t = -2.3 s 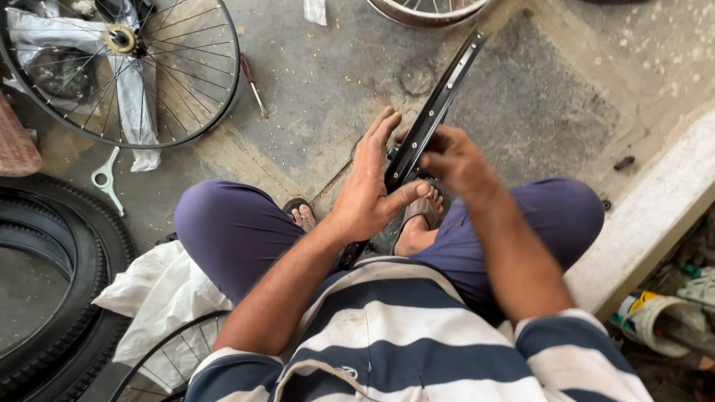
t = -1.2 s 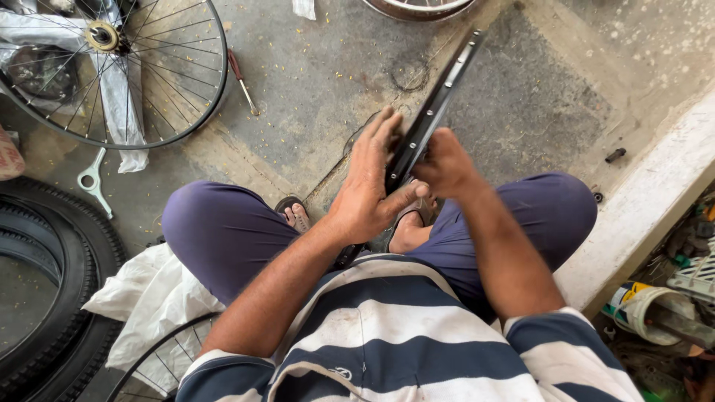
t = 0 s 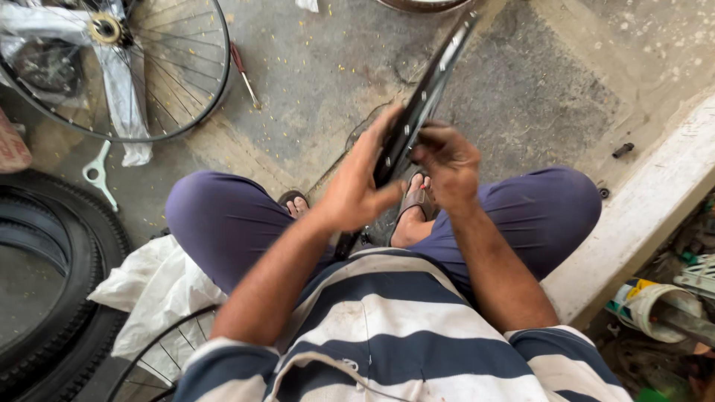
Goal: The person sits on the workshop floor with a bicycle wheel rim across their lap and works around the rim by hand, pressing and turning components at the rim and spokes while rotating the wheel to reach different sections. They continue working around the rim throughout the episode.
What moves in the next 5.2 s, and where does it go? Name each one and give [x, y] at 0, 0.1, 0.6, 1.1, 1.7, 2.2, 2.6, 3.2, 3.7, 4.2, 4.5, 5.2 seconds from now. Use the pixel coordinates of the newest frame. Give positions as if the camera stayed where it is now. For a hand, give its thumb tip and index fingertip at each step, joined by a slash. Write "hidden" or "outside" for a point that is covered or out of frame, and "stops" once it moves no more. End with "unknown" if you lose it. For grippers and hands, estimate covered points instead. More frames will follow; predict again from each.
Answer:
black spoked bicycle wheel: [404, 134] [406, 138] [408, 146] [408, 149] [396, 151] [396, 154] [398, 153] [411, 154] [411, 149] [407, 132] [405, 143] [400, 127]
small metal spoke wrench: hidden hidden hidden hidden hidden [437, 156] [428, 145] [438, 167] [435, 161] [432, 125] [429, 130] [423, 139]
left hand: [397, 184]/[393, 103] [394, 193]/[390, 117] [414, 204]/[385, 122] [413, 160]/[425, 153] [395, 128]/[415, 136] [400, 132]/[422, 136] [385, 116]/[417, 133] [402, 145]/[421, 145] [385, 124]/[407, 123] [404, 179]/[402, 91] [384, 218]/[363, 133] [401, 187]/[381, 109]
right hand: [417, 148]/[422, 133] [416, 140]/[413, 131] [408, 146]/[419, 135] [407, 166]/[405, 136] [398, 160]/[392, 126] [408, 156]/[411, 121] [395, 148]/[407, 136] [402, 166]/[405, 136] [413, 162]/[420, 148] [434, 142]/[442, 130] [421, 122]/[408, 116] [417, 125]/[428, 115]

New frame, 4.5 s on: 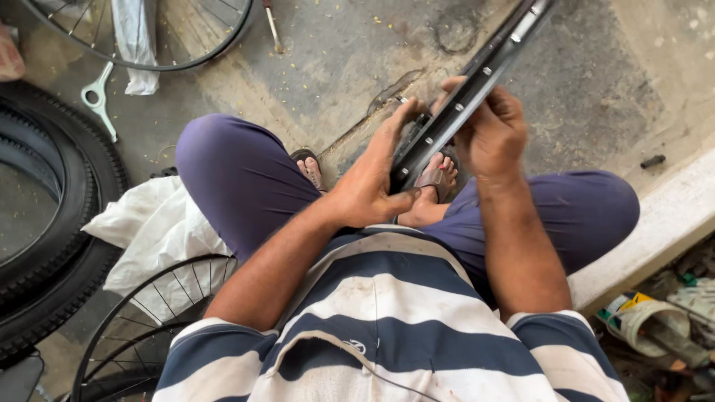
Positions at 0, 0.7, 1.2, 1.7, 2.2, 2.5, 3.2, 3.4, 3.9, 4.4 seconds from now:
black spoked bicycle wheel: [449, 117] [449, 98] [458, 91] [452, 101] [454, 109] [442, 112] [453, 103] [458, 100] [459, 105] [448, 111]
small metal spoke wrench: [475, 107] [467, 117] [460, 124] [459, 124] [458, 125] [457, 125] hidden hidden hidden [488, 91]
left hand: [411, 195]/[406, 99] [437, 166]/[435, 74] [443, 172]/[436, 80] [438, 170]/[430, 82] [441, 176]/[431, 89] [443, 172]/[428, 90] [445, 170]/[416, 75] [447, 171]/[417, 76] [447, 172]/[421, 76] [422, 183]/[414, 137]
right hand: [471, 97]/[458, 88] [467, 100]/[481, 90] [450, 105]/[473, 86] [427, 131]/[418, 96] [460, 117]/[460, 88] [442, 114]/[466, 86] [439, 120]/[441, 90] [445, 94]/[464, 99] [456, 132]/[444, 99] [469, 112]/[498, 81]

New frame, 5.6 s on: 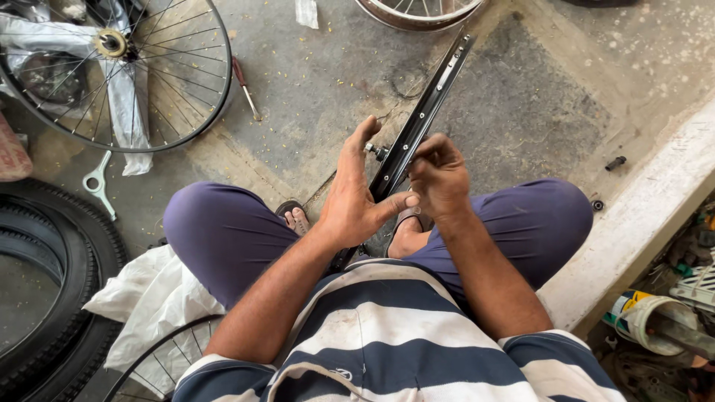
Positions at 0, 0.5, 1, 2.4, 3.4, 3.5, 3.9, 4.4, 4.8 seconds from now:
left hand: [416, 203]/[364, 117] [414, 203]/[363, 118] [420, 204]/[370, 120] [406, 150]/[423, 164] [393, 149]/[413, 162] [393, 158]/[415, 163] [401, 153]/[419, 165] [423, 147]/[417, 85] [389, 208]/[390, 130]
right hand: [415, 159]/[418, 144] [395, 147]/[406, 137] [397, 144]/[412, 133] [405, 176]/[400, 147] [389, 155]/[421, 162] [395, 157]/[422, 159] [400, 167]/[401, 142] [424, 155]/[423, 143] [424, 156]/[428, 144]

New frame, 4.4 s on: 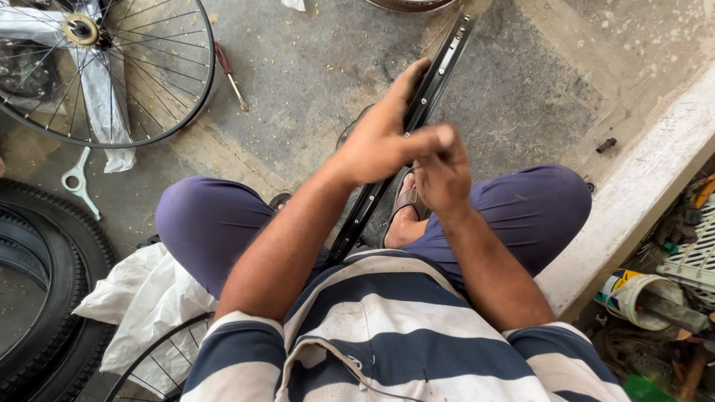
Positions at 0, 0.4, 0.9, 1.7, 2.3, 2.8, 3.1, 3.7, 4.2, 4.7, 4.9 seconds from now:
black spoked bicycle wheel: [402, 140] [404, 137] [403, 130] stops
left hand: [427, 133]/[419, 68] [393, 198]/[392, 116] [389, 199]/[373, 117] [399, 196]/[387, 130] [401, 202]/[385, 131] [404, 202]/[384, 132] [408, 202]/[388, 134] [405, 199]/[387, 131] stops
right hand: [427, 141]/[425, 129] [426, 142]/[430, 130] [403, 140]/[410, 109] [412, 129]/[425, 112] [398, 159]/[382, 134] [417, 138]/[413, 114] [412, 141]/[403, 114] [392, 120]/[396, 98] [391, 114]/[412, 111] [424, 136]/[421, 119] [424, 130]/[418, 118]

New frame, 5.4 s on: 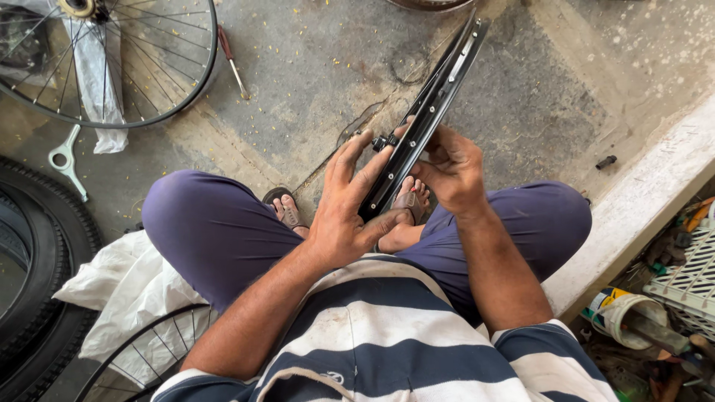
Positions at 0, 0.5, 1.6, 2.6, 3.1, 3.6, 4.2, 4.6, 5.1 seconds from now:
black spoked bicycle wheel: [410, 144] [406, 146] [402, 141] [406, 141] [403, 143] [397, 139] [395, 135] [397, 134] [401, 138]
left hand: [400, 219]/[387, 149] [382, 242]/[373, 174] [402, 217]/[357, 133] [404, 216]/[367, 137] [400, 216]/[364, 138] [399, 209]/[358, 133] [395, 208]/[354, 133] [398, 211]/[357, 134] [400, 210]/[362, 135]
right hand: [411, 158]/[416, 123] [411, 155]/[420, 131] [386, 165]/[404, 152] [386, 176]/[367, 155] [403, 180]/[378, 155] [375, 152]/[405, 149] [384, 163]/[390, 138] [395, 156]/[393, 139] [384, 156]/[411, 145]

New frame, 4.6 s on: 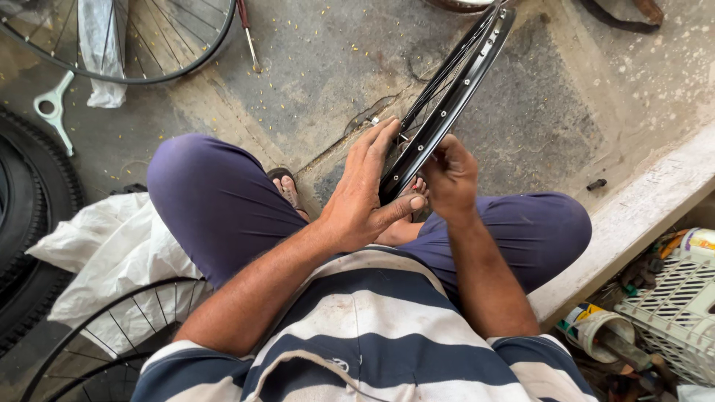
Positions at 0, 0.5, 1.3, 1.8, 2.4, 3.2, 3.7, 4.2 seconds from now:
black spoked bicycle wheel: [428, 128] [432, 132] [432, 131] [431, 134] [434, 134] [435, 138] [423, 140] [428, 149]
small metal spoke wrench: [436, 162] [438, 164] [437, 161] [439, 162] [442, 163] [442, 164] [464, 140] hidden
left hand: [419, 206]/[390, 122] [422, 204]/[395, 124] [422, 205]/[395, 125] [421, 209]/[393, 126] [422, 211]/[396, 128] [426, 213]/[403, 131] [393, 228]/[399, 161] [387, 237]/[398, 176]
right hand: [420, 150]/[420, 133] [409, 149]/[439, 141] [409, 145]/[433, 135] [430, 152]/[413, 130] [422, 150]/[426, 143] [413, 156]/[428, 146] [466, 155]/[474, 140] [456, 138]/[456, 122]

